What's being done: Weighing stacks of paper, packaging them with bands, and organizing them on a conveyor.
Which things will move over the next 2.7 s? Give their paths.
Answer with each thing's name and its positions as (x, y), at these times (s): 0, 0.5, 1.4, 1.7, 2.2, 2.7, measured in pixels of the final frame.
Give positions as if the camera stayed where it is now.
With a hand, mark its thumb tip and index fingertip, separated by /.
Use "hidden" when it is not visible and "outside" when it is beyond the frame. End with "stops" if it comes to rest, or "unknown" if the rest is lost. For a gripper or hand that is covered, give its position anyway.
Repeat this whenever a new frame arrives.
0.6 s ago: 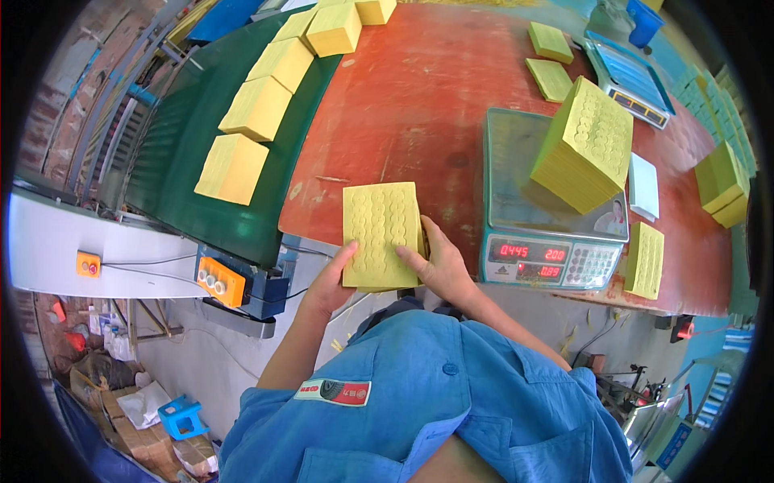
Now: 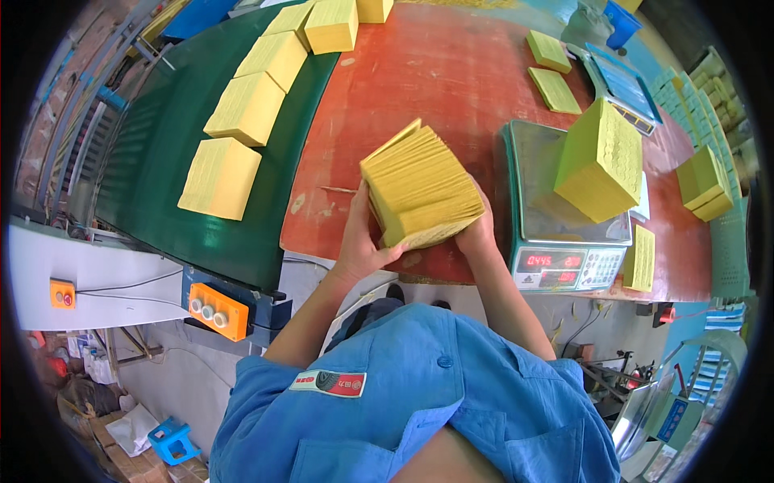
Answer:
stack of yellow paper: (421, 187) (418, 202) (411, 188) (402, 182) (401, 179) (399, 176)
left hand: (408, 245)/(367, 177) (419, 245)/(370, 187) (397, 230)/(360, 183) (388, 225)/(369, 177) (385, 226)/(363, 166) (378, 184)/(379, 167)
right hand: (470, 180)/(452, 170) (459, 132)/(427, 132) (459, 154)/(431, 158) (453, 149)/(423, 153) (446, 146)/(415, 149) (469, 168)/(442, 164)

